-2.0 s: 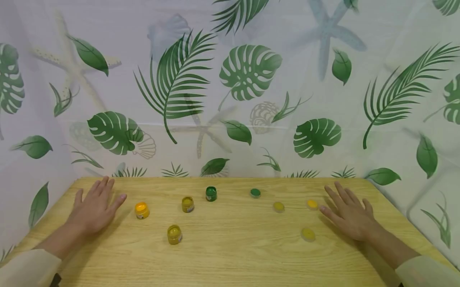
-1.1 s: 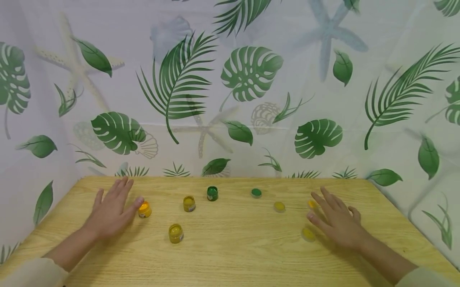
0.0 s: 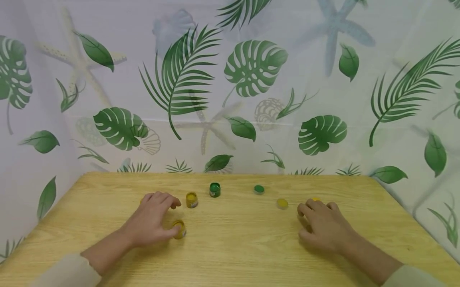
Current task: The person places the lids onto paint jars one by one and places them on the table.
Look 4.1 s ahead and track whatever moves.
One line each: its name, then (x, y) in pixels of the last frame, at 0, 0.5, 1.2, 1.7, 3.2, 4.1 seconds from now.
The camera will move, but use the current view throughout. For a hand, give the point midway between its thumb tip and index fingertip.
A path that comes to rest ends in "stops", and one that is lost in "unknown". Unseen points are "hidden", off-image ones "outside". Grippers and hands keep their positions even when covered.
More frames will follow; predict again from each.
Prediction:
small mustard-yellow paint jar: (179, 230) (178, 229) (179, 229) (181, 231) (197, 232) (223, 233)
mustard-yellow jar lid: hidden hidden (304, 224) (299, 226) (283, 225) (254, 232)
left hand: (192, 209) (187, 223) (189, 225) (193, 226) (207, 224) (230, 226)
right hand: (302, 217) (308, 223) (304, 221) (298, 221) (283, 219) (257, 225)

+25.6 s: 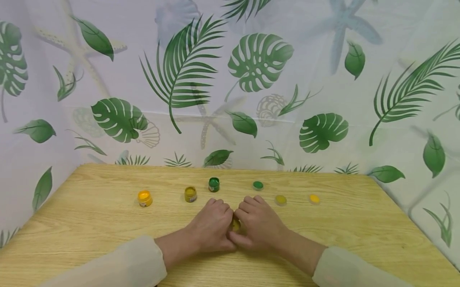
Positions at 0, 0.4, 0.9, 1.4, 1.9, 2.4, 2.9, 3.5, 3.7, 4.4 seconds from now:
left hand: (238, 226) (236, 226) (238, 226) (239, 229) (239, 227) (232, 224) (211, 219) (190, 206) (189, 203) (196, 190)
right hand: (241, 220) (241, 219) (239, 219) (241, 220) (246, 216) (250, 218) (268, 224) (290, 221) (292, 218) (282, 196)

